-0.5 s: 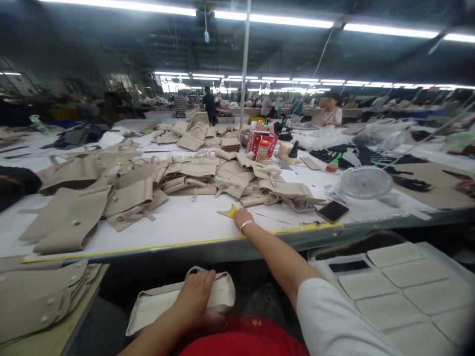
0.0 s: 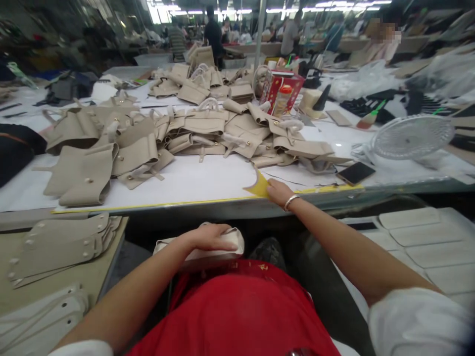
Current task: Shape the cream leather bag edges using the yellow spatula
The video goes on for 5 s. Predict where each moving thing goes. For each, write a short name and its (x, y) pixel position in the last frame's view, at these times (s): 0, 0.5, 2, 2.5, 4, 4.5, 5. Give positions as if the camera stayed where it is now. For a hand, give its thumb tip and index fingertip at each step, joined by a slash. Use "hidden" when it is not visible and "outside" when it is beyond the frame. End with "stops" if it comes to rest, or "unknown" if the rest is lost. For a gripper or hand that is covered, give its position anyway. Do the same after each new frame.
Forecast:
cream leather bag: (199, 248) (201, 253) (199, 253) (197, 251) (188, 254) (188, 253) (193, 251)
yellow spatula: (262, 187) (242, 233) (219, 233) (234, 214) (232, 249) (230, 242) (241, 230)
left hand: (236, 247)/(233, 234) (227, 207)/(236, 226) (205, 229)/(203, 240) (209, 258)/(202, 224) (230, 266)/(224, 221) (233, 249)/(220, 216) (232, 265)/(224, 231)
right hand: (266, 186)/(265, 189) (240, 220)/(246, 227) (204, 226)/(214, 226) (217, 207)/(228, 207) (233, 232)/(242, 237) (225, 226)/(231, 226) (247, 204)/(233, 219)

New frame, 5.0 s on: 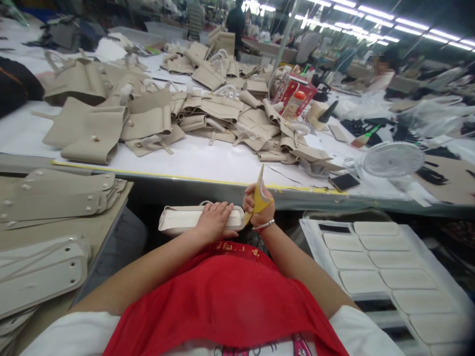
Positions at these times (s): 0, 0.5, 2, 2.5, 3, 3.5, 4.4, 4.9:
cream leather bag: (202, 219) (203, 218) (210, 215) (210, 215) (199, 216) (208, 217) (211, 213) (210, 219)
yellow spatula: (260, 199) (224, 195) (181, 190) (198, 202) (208, 208) (165, 253) (163, 244) (164, 241)
left hand: (236, 235)/(233, 205) (192, 207)/(188, 192) (158, 209)/(169, 211) (173, 201)/(177, 200) (152, 205)/(168, 204) (141, 204)/(170, 202) (159, 197)/(176, 200) (183, 204)/(181, 202)
right hand: (267, 179)/(250, 191) (221, 180)/(217, 196) (156, 205)/(170, 204) (172, 200)/(183, 204) (199, 199)/(203, 206) (171, 242)/(171, 248) (173, 231)/(172, 236) unknown

